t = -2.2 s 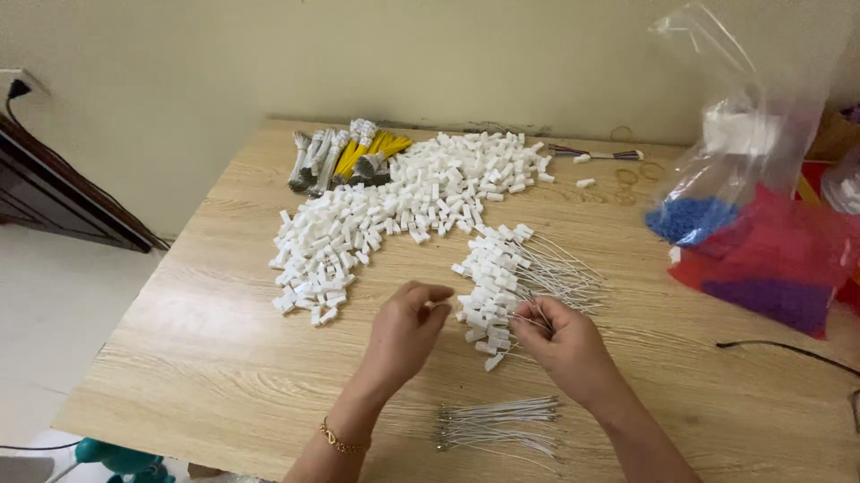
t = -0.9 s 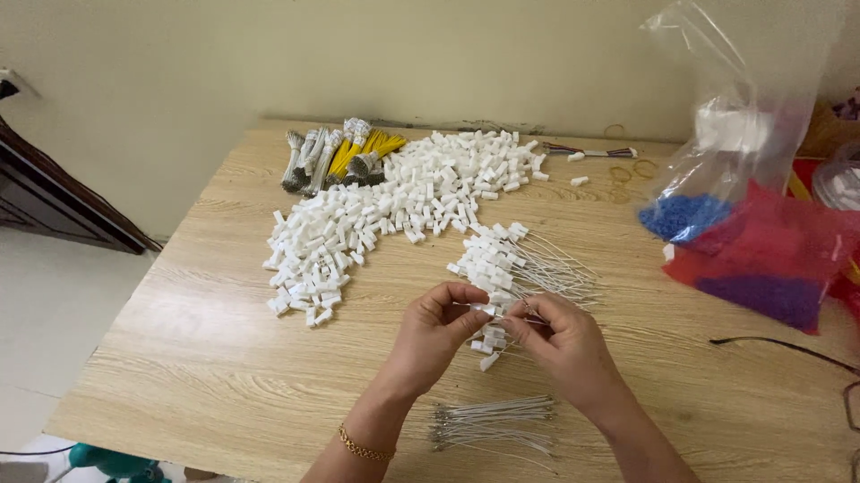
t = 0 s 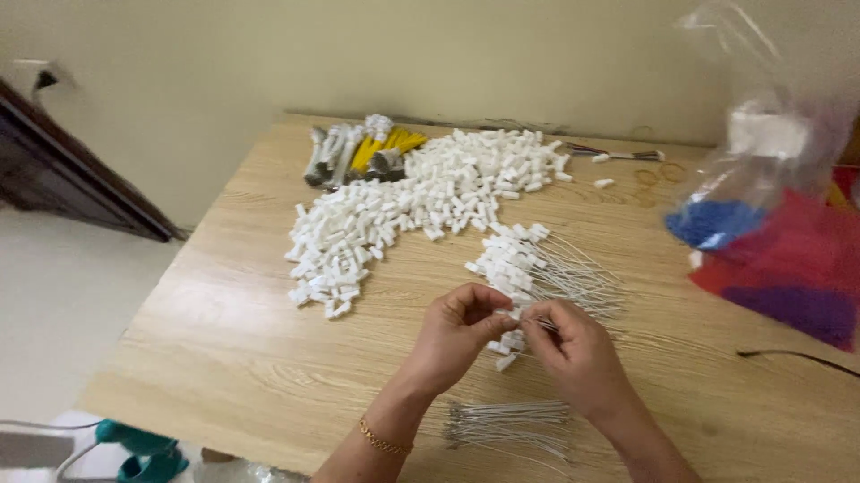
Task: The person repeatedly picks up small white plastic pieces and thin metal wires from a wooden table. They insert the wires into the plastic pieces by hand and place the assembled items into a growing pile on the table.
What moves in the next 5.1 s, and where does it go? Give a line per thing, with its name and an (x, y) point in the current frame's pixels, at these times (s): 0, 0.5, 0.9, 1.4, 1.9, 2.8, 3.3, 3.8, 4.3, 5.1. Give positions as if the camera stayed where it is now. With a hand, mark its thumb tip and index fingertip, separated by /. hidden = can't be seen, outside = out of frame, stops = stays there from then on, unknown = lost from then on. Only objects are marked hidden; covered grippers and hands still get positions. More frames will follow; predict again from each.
white plastic connector: hidden hidden (426, 283) (429, 280) (520, 318) (506, 319) (508, 319) (506, 315) hidden hidden
white plastic connector: hidden hidden (418, 296) (424, 290) (431, 284) (431, 284) (431, 284) (431, 284) (457, 291) (507, 306)
bunch of thin white wires: (544, 323) (563, 296) (566, 317) (556, 321) (554, 328) (540, 327) (541, 327) (542, 324) (548, 306) (560, 319)
left hand: (508, 319)/(506, 308) (352, 296)/(345, 266) (401, 292)/(406, 268) (428, 299)/(429, 290) (511, 321)/(515, 315) (493, 301)/(500, 314) (496, 299)/(502, 314) (490, 294)/(502, 310) (460, 285)/(450, 281) (500, 308)/(509, 303)
right hand: (529, 325)/(529, 319) (557, 300)/(550, 290) (547, 316)/(550, 316) (537, 324)/(537, 319) (532, 330)/(532, 327) (524, 333)/(527, 323) (526, 330)/(528, 325) (522, 325)/(521, 325) (538, 304)/(529, 302) (536, 318)/(530, 306)

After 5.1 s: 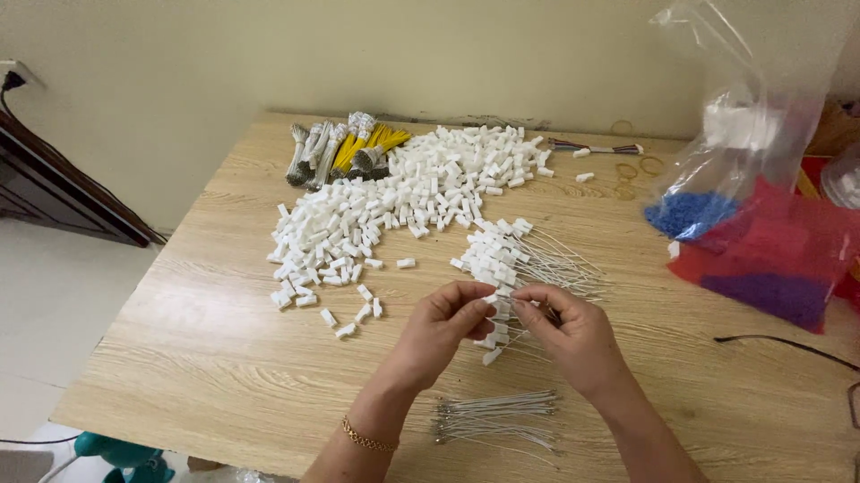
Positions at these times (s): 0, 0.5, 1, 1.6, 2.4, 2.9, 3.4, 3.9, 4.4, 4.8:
white plastic connector: (406, 263) (406, 263) (406, 263) (406, 263) hidden hidden (490, 300) (490, 302) (499, 307) (502, 308)
bunch of thin white wires: (543, 310) (542, 313) (534, 316) (532, 314) (535, 303) (536, 317) stops
left hand: (484, 301)/(494, 296) (474, 296)/(493, 295) (472, 290)/(492, 299) (480, 289)/(488, 301) (409, 269)/(410, 253) (446, 274)/(446, 260) (476, 285)/(481, 293) (475, 284)/(481, 297) (486, 291)/(487, 300) (486, 289)/(488, 302)
right hand: (520, 311)/(514, 299) (521, 316)/(519, 306) (516, 318)/(514, 306) (513, 313)/(517, 307) (526, 301)/(519, 292) (516, 320)/(514, 314) (519, 320)/(522, 313) stops

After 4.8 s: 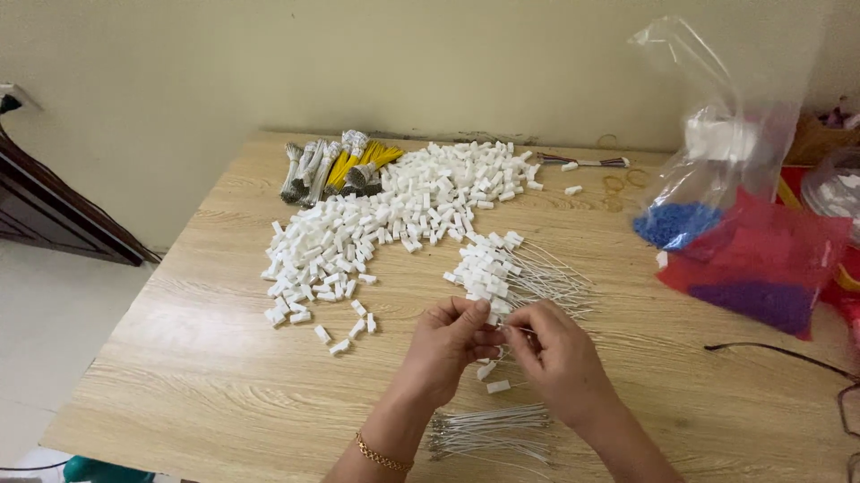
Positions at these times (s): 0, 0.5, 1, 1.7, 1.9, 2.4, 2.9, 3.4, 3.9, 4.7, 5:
white plastic connector: (493, 319) (498, 318) (480, 350) hidden hidden hidden hidden hidden hidden hidden hidden
white plastic connector: (357, 309) (357, 309) hidden hidden hidden hidden (469, 312) (484, 315) stops
bunch of thin white wires: (489, 417) (489, 417) (489, 417) (466, 412) (484, 359) (519, 336) (533, 330) (530, 324) stops
left hand: (478, 301)/(480, 314) (484, 302)/(485, 316) (395, 321)/(382, 299) (365, 334)/(352, 311) (379, 329)/(359, 302) (400, 321)/(401, 307) (458, 307)/(465, 298) (477, 320)/(486, 308) (473, 320)/(483, 316) stops
right hand: (508, 333)/(514, 326) (506, 330)/(515, 328) (486, 370)/(489, 348) (480, 405)/(496, 403) (496, 371)/(497, 360) (510, 345)/(504, 342) (516, 335)/(509, 328) (511, 331)/(510, 314) (506, 338)/(504, 324) (512, 332)/(514, 328) (514, 333)/(518, 325)

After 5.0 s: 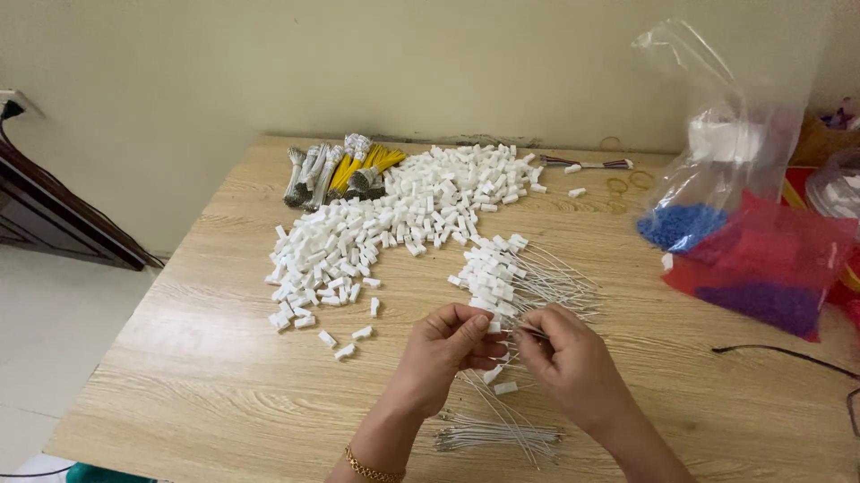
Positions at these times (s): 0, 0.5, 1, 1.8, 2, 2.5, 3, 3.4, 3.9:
white plastic connector: (375, 307) (375, 307) (420, 315) (506, 328) (507, 327) (492, 317) (496, 318) (501, 319) (493, 324)
bunch of thin white wires: (533, 333) (524, 333) (538, 307) (545, 326) (543, 325) (542, 327) (539, 328) (536, 329) (533, 310)
left hand: (480, 319)/(488, 322) (487, 318)/(495, 326) (387, 305)/(377, 296) (498, 323)/(506, 316) (499, 322)/(506, 322) (477, 309)/(488, 299) (480, 310)/(488, 304) (484, 311)/(490, 309) (478, 317)/(471, 301)
right hand: (521, 340)/(525, 331) (513, 339)/(516, 325) (531, 313)/(533, 298) (524, 333)/(524, 332) (522, 333)/(518, 330) (521, 333)/(522, 332) (515, 333)/(520, 326) (516, 333)/(521, 325) (520, 310)/(519, 308)

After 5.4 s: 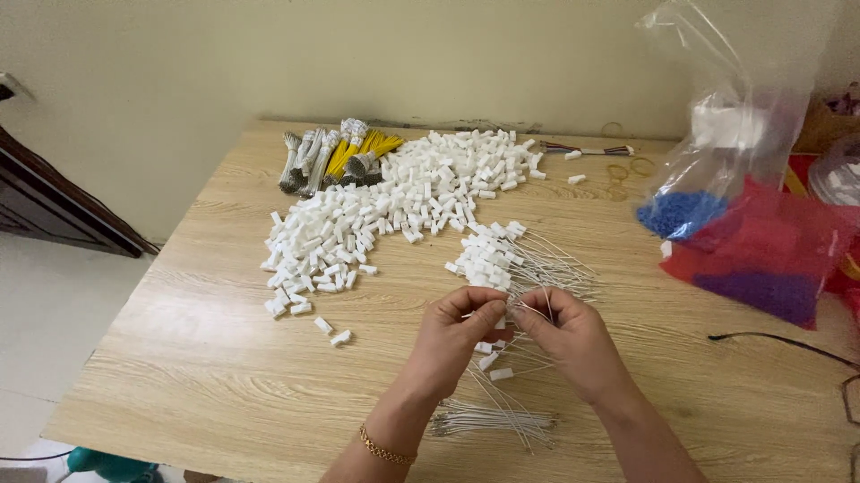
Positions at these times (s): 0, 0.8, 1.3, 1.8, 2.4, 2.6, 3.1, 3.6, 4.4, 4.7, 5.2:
white plastic connector: (503, 317) (489, 298) (497, 301) (501, 301) hidden hidden hidden hidden hidden hidden hidden
white plastic connector: (340, 338) (340, 338) (340, 338) (340, 338) (401, 320) (423, 314) (482, 296) (500, 301) (502, 305) (495, 309) hidden
white plastic connector: (322, 325) (322, 325) (322, 325) (322, 325) (322, 325) (322, 325) (322, 325) (322, 325) (322, 325) (322, 325) (399, 310)
bunch of thin white wires: (542, 309) (542, 314) (536, 316) (534, 314) (537, 290) (542, 292) (547, 308) (543, 313) (528, 317) (530, 304) (539, 297)
left hand: (499, 303)/(507, 302) (478, 288)/(489, 280) (482, 291)/(488, 288) (487, 293)/(490, 291) (367, 326)/(353, 311) (343, 334)/(343, 333) (471, 289)/(476, 283) (483, 290)/(490, 289) (486, 296)/(491, 298) (474, 304)/(460, 284) (335, 322)/(332, 316)
right hand: (520, 311)/(514, 307) (519, 319)/(518, 312) (513, 319)/(519, 316) (517, 315)/(521, 307) (530, 292)/(526, 284) (530, 298)/(533, 297) (522, 313)/(517, 306) (525, 319)/(526, 305) (516, 321)/(518, 310) (523, 306)/(521, 300) (529, 305)/(529, 298)

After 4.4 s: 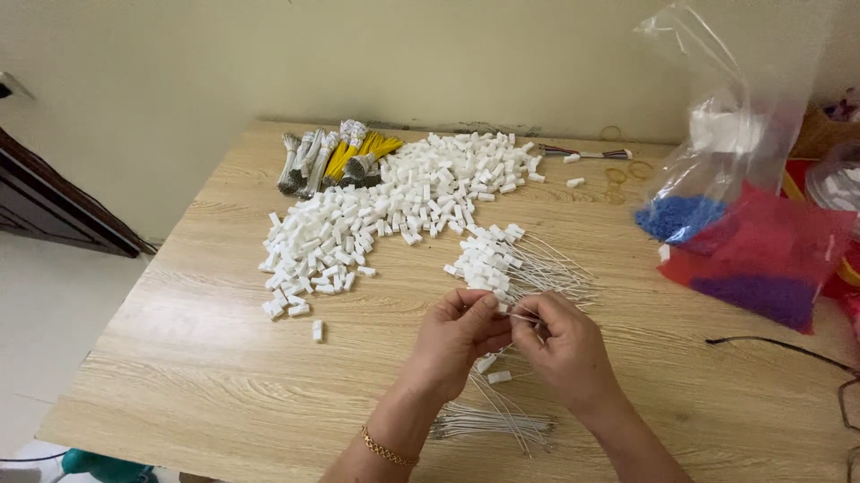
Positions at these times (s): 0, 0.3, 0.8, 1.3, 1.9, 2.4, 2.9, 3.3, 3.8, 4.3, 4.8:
white plastic connector: (317, 330) (317, 330) (396, 314) (493, 294) (503, 299) stops
bunch of thin white wires: (528, 319) (530, 307) (539, 300) (543, 305) (543, 311) (547, 311) (546, 314) (539, 311) (546, 318) (543, 313) (535, 312)
left hand: (486, 299)/(491, 300) (474, 306)/(461, 287) (334, 323)/(331, 317) (489, 298)/(492, 285) (490, 291)/(495, 282) (488, 292)/(491, 285) (487, 290)/(491, 286) (487, 290)/(488, 287) (495, 294)/(496, 289) stops
right hand: (516, 324)/(518, 313) (523, 308)/(521, 303) (529, 308)/(529, 301) (534, 310)/(531, 306) (529, 314)/(528, 307) (527, 315)/(526, 306) (527, 317)/(532, 302) (523, 316)/(522, 303) (524, 318)/(523, 307) (524, 312)/(532, 304) (518, 314)/(522, 303)

